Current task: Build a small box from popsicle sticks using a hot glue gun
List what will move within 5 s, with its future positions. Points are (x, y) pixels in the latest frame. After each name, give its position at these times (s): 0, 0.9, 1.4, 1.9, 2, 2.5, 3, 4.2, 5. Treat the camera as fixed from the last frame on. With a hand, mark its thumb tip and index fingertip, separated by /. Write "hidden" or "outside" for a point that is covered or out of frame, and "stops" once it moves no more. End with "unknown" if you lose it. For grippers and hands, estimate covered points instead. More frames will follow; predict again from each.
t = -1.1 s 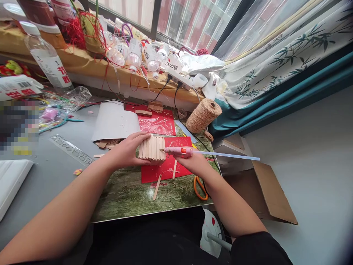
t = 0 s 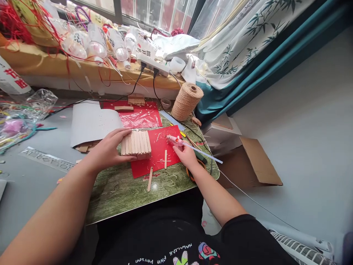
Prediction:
wooden popsicle stick: (150, 179) (151, 181) (154, 184) (161, 159) (155, 150) (150, 147) (151, 148) hidden hidden
right hand: (174, 147)/(176, 143) (148, 194)/(150, 174) (153, 198)/(151, 174) (158, 173)/(161, 153) (153, 165)/(155, 144) (149, 158)/(147, 143) (147, 161)/(145, 144) (148, 153)/(145, 144) (147, 156)/(142, 139)

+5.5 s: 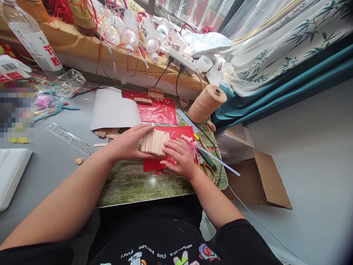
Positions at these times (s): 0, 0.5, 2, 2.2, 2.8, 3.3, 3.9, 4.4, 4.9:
popsicle stick box: (155, 143) (155, 143) (162, 144) (162, 144) (165, 144) (159, 143) (155, 142) stops
wooden popsicle stick: hidden hidden hidden hidden hidden hidden hidden (195, 135) (196, 176)
left hand: (153, 156)/(156, 128) (152, 156)/(156, 128) (166, 157)/(174, 134) (166, 158)/(175, 134) (171, 159)/(180, 135) (164, 155)/(169, 128) (180, 199)/(189, 198) (179, 198)/(187, 197) (197, 184)/(196, 181)
right hand: (162, 161)/(160, 148) (164, 161)/(160, 152) (176, 183)/(174, 176) (177, 183)/(174, 177) (195, 171)/(191, 167) (181, 173)/(178, 171) (197, 138)/(197, 139) (203, 128)/(202, 131) (208, 174)/(204, 174)

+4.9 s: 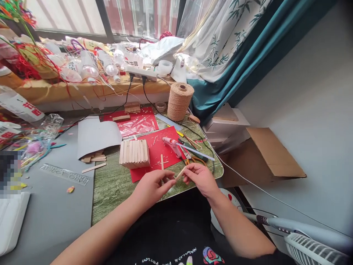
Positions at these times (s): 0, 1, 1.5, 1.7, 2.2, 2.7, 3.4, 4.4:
wooden popsicle stick: (180, 174) (144, 176) (140, 177) stops
wooden popsicle stick: hidden hidden hidden hidden hidden hidden (99, 161) (164, 178)
left hand: (174, 181)/(175, 179) (139, 180)/(140, 179) (128, 119)/(130, 118) (135, 116)/(137, 113) (102, 154)/(103, 154) (100, 161)/(104, 160) (103, 165)/(101, 165) (126, 165)/(130, 163)
right hand: (184, 169)/(185, 170) (166, 182)/(162, 180) (167, 187)/(161, 187) (167, 186)/(162, 186) (167, 188)/(161, 187) (165, 192)/(159, 193) (164, 193)/(159, 195) (162, 175)/(163, 168)

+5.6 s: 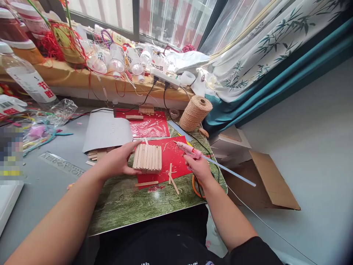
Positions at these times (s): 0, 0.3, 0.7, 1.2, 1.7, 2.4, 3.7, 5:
pink hot glue gun: (191, 151) (179, 152) (177, 153) (178, 154) (180, 158) (181, 166) (181, 168) (189, 160)
left hand: (140, 171)/(142, 142) (141, 170)/(143, 142) (141, 171)/(143, 142) (141, 171)/(143, 142) (141, 171)/(143, 142) (141, 171)/(142, 142) (140, 172)/(141, 141) (165, 170)/(158, 165)
right hand: (183, 157)/(180, 153) (173, 159)/(166, 148) (169, 159)/(163, 149) (169, 161)/(164, 150) (172, 165)/(164, 154) (177, 175)/(166, 164) (178, 176)/(170, 171) (175, 207)/(182, 183)

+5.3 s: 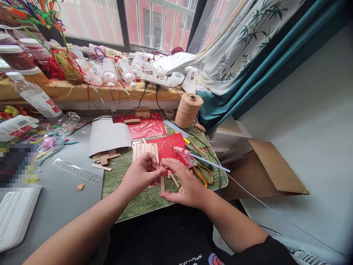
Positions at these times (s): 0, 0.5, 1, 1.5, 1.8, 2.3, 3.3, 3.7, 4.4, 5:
wooden popsicle stick: (163, 181) (156, 153) (155, 153) hidden hidden hidden hidden hidden hidden hidden
left hand: (166, 170)/(156, 165) (134, 145)/(134, 140) (138, 147)/(141, 142) (138, 147)/(142, 143) (138, 148)/(142, 143) (139, 147)/(142, 144) (139, 149)/(141, 143) (141, 155)/(141, 141) (154, 167)/(133, 140) (156, 168)/(127, 151)
right hand: (161, 197)/(161, 163) (156, 165)/(155, 144) (155, 162)/(152, 149) (155, 164)/(152, 151) (155, 166)/(152, 151) (154, 168)/(154, 148) (150, 169)/(147, 148) (152, 170)/(158, 141) (158, 166)/(149, 160) (162, 164)/(169, 148)

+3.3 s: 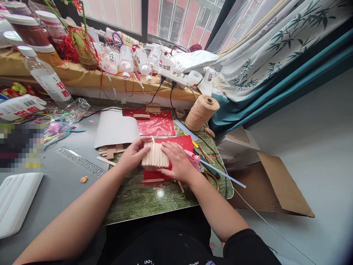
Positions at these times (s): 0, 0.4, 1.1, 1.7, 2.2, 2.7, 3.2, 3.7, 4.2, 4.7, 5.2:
popsicle stick box: (155, 155) (156, 155) (164, 150) (162, 155) (164, 158) (155, 155) (155, 155) (155, 155) (152, 152) (166, 163) (171, 165)
left hand: (150, 148)/(152, 141) (152, 155)/(152, 139) (165, 169)/(146, 138) (168, 171)/(140, 149) (154, 169)/(148, 153) (147, 170)/(141, 155) (150, 168)/(145, 142) (150, 169)/(146, 145) (144, 157)/(145, 146) (153, 162)/(163, 159) (156, 164)/(164, 158)
right hand: (159, 171)/(159, 148) (160, 172)/(171, 141) (167, 168)/(160, 161) (175, 168)/(181, 151) (165, 164)/(169, 143) (164, 164)/(164, 144) (162, 164)/(158, 149) (160, 168)/(159, 149) (162, 171)/(169, 147) (160, 182)/(177, 148) (164, 186)/(182, 150)

